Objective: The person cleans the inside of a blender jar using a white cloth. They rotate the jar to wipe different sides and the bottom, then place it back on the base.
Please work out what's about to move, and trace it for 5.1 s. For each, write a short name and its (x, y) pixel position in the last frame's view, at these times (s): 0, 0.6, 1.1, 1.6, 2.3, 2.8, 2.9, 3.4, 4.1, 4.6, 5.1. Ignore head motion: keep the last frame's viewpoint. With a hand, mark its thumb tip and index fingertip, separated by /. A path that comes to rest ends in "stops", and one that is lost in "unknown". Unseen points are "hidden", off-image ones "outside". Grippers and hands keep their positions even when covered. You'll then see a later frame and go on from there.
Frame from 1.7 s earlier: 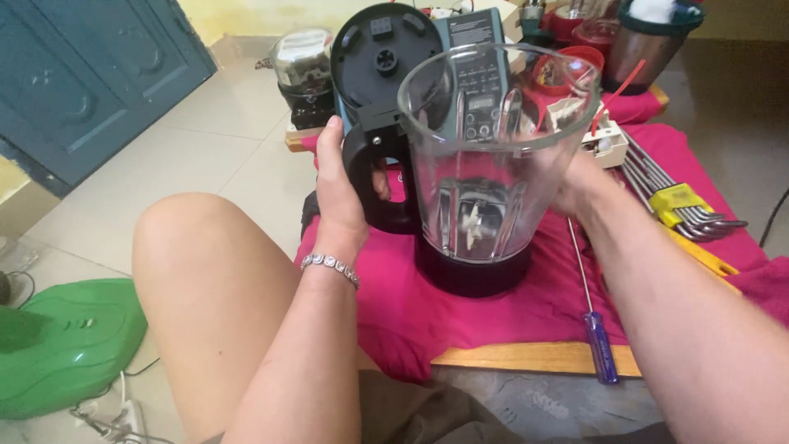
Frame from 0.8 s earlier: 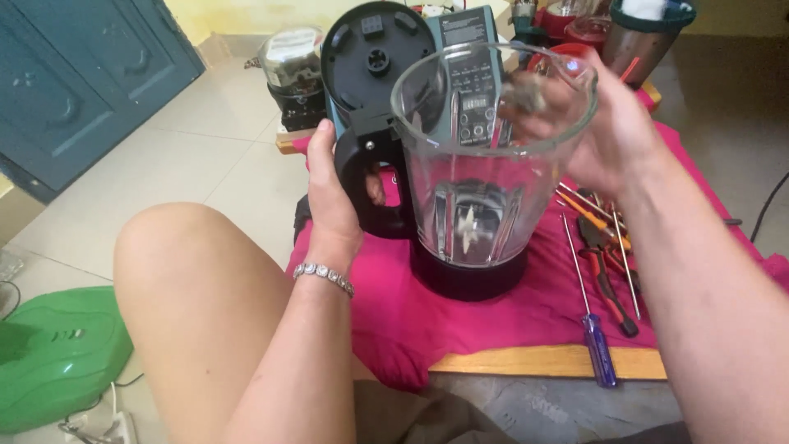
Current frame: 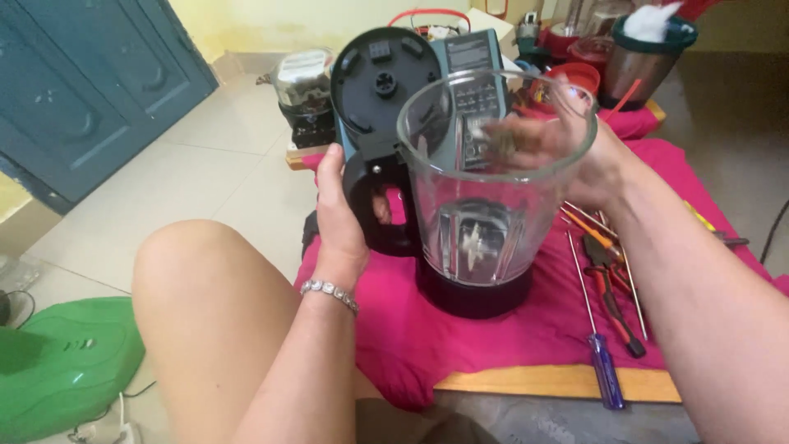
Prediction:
small white cloth wad: (491, 136) (506, 167) hidden hidden (585, 106) (607, 129) (628, 136) (584, 103) (571, 93) (571, 86) (566, 83)
left hand: (320, 141)/(375, 194) (326, 149)/(379, 179) (325, 144)/(380, 193) (322, 150)/(379, 180) (328, 150)/(383, 182) (325, 152)/(381, 184) (326, 152)/(382, 180) (326, 153)/(382, 178) (327, 158)/(383, 186) (327, 159)/(380, 192) (336, 160)/(376, 152)
right hand: (570, 71)/(492, 124) (584, 106)/(519, 167) (599, 119)/(532, 191) (636, 134)/(557, 156) (610, 115)/(587, 95) (624, 135)/(599, 121) (656, 133)/(627, 132) (587, 109)/(598, 87) (582, 82)/(602, 83) (568, 88)/(593, 80) (560, 84)/(590, 84)

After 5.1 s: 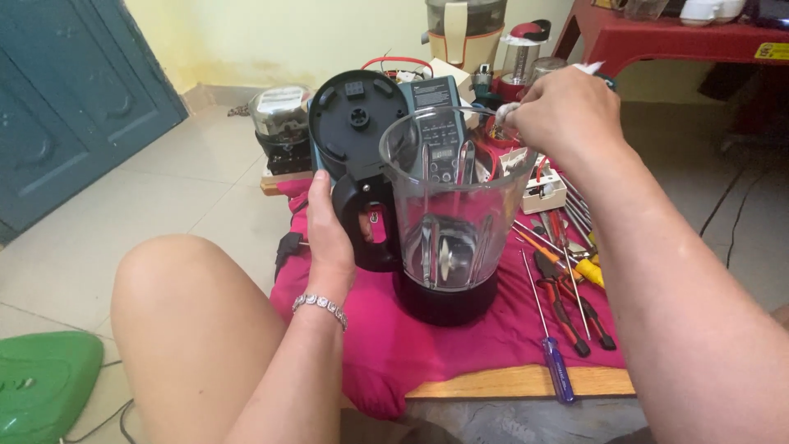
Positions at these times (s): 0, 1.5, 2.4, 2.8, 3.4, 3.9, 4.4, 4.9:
glass blender jar with black handle: (444, 222) (449, 188) (443, 201) (438, 189) (433, 186) (429, 183) (428, 196) (428, 202)
small white cloth wad: (505, 117) (511, 110) (514, 128) (472, 116) (437, 100) (356, 97) (358, 128) (361, 161)
left hand: (316, 178)/(350, 172) (311, 170)/(363, 191) (301, 184)/(349, 191) (300, 175)/(358, 183) (302, 168)/(354, 187) (307, 169)/(352, 192) (304, 172)/(350, 188) (302, 173)/(346, 188)
right hand: (501, 118)/(524, 119) (516, 106)/(505, 107) (520, 127)/(508, 123) (479, 100)/(487, 106) (437, 94)/(435, 104) (348, 80)/(352, 93) (369, 123)/(359, 126) (381, 163)/(375, 175)

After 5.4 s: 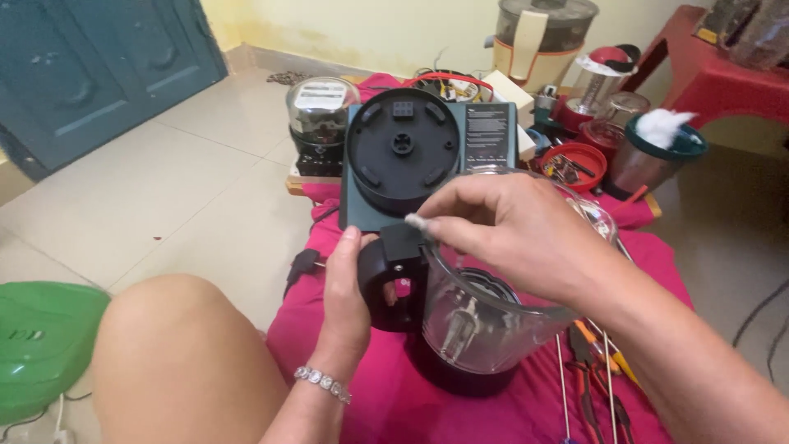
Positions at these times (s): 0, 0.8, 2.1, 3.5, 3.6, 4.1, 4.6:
glass blender jar with black handle: (482, 294) (492, 280) (490, 274) (501, 289) (503, 290) (500, 287) (497, 286)
small white cloth wad: (418, 223) (623, 254) (581, 213) (584, 198) (571, 189) (517, 180) (475, 179)
left hand: (345, 232)/(394, 250) (342, 231)/(395, 248) (343, 227)/(394, 254) (345, 222)/(390, 230) (348, 224)/(390, 230) (348, 222)/(391, 232) (346, 223)/(394, 240)
right hand: (436, 230)/(423, 230) (652, 273)/(635, 271) (599, 211)/(573, 215) (606, 204)/(584, 197) (594, 190)/(575, 181) (525, 179)/(517, 172) (483, 187)/(457, 161)

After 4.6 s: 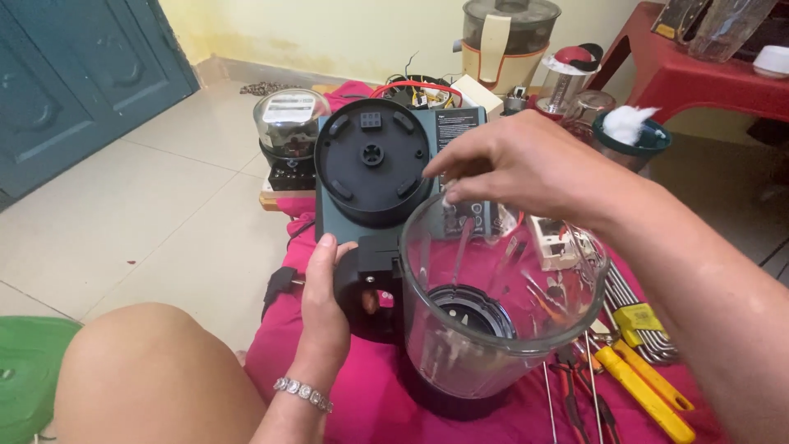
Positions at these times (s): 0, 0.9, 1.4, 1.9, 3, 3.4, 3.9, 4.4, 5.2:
glass blender jar with black handle: (478, 300) (465, 313) (463, 320) (471, 309) (478, 306) stops
small white cloth wad: (450, 192) (401, 237) (367, 267) (409, 217) (599, 272) (583, 255) (579, 250) (547, 345) (594, 262)
right hand: (458, 201)/(432, 174) (383, 248)/(388, 245) (373, 264)/(376, 261) (421, 218)/(416, 209) (620, 285)/(613, 277) (593, 255)/(594, 252) (600, 248)/(596, 240) (560, 380)/(570, 320) (610, 273)/(588, 254)

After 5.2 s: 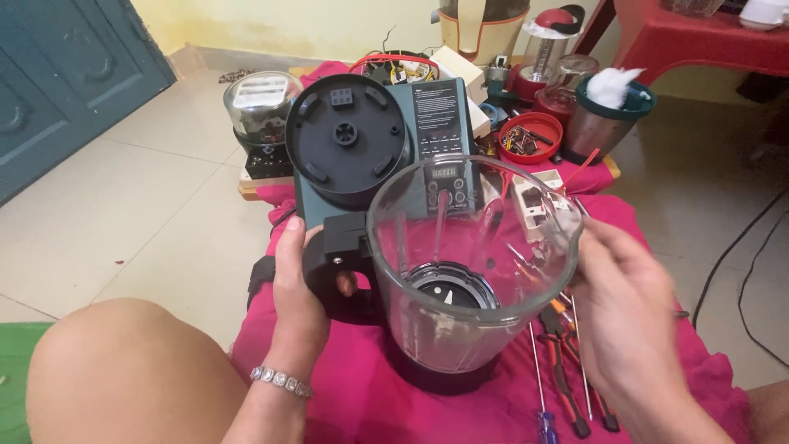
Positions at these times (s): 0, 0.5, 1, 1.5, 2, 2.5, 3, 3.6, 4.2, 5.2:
glass blender jar with black handle: (454, 274) (448, 272) (442, 268) (438, 266) (445, 269) (457, 275) (450, 275) (453, 275) (443, 284) (499, 229)
small white cloth wad: (566, 224) (494, 196) (487, 214) (474, 214) (440, 247) hidden hidden hidden hidden (533, 152)
left hand: (290, 221)/(345, 245) (283, 223)/(340, 241) (273, 221)/(329, 231) (270, 219)/(325, 234) (288, 221)/(331, 232) (301, 224)/(349, 248) (293, 229)/(337, 247) (292, 230)/(336, 236) (269, 240)/(325, 256) (428, 131)/(453, 186)
right hand: (581, 234)/(560, 217) (508, 188)/(479, 186) (491, 198)/(484, 207) (467, 199)/(467, 206) (464, 243)/(447, 235) (437, 269)/(435, 284) (420, 269)/(420, 276) (461, 259)/(451, 273) (539, 271)/(540, 261) (532, 173)/(531, 161)

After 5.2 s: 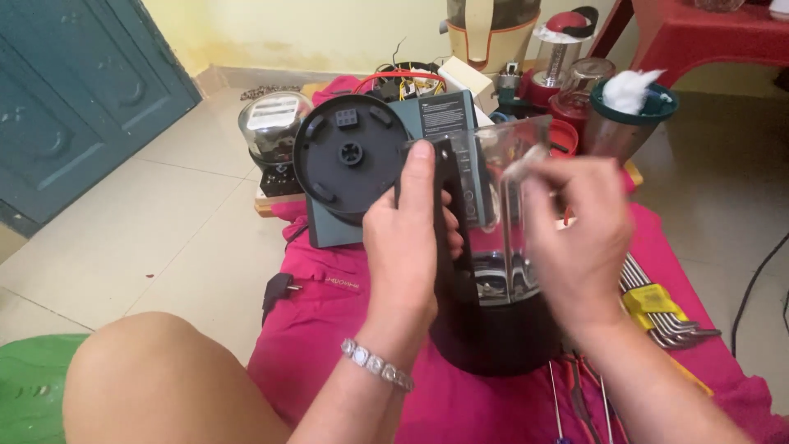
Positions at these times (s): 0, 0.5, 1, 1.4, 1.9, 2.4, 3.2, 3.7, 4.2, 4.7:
glass blender jar with black handle: (492, 247) (484, 237) (479, 235) (481, 224) (471, 222) (482, 227) (490, 220) (474, 239) (472, 222) (482, 225)
small white cloth wad: (529, 164) (481, 161) (471, 125) (481, 241) (463, 283) (465, 286) (461, 250) (478, 213) (466, 238) (476, 286)
left hand: (415, 149)/(444, 202) (441, 137)/(452, 183) (439, 132)/(452, 179) (434, 126)/(447, 177) (424, 129)/(433, 165) (429, 141)/(439, 172) (441, 155)/(450, 182) (431, 156)/(439, 183) (424, 149)/(433, 177) (430, 135)/(438, 169)
right hand: (528, 186)/(526, 174) (488, 181)/(479, 163) (471, 148)/(468, 134) (494, 254)/(492, 237) (477, 294)/(480, 284) (479, 300)/(477, 288) (475, 263)/(460, 248) (495, 235)/(490, 209) (477, 246)/(476, 235) (485, 305)/(482, 285)

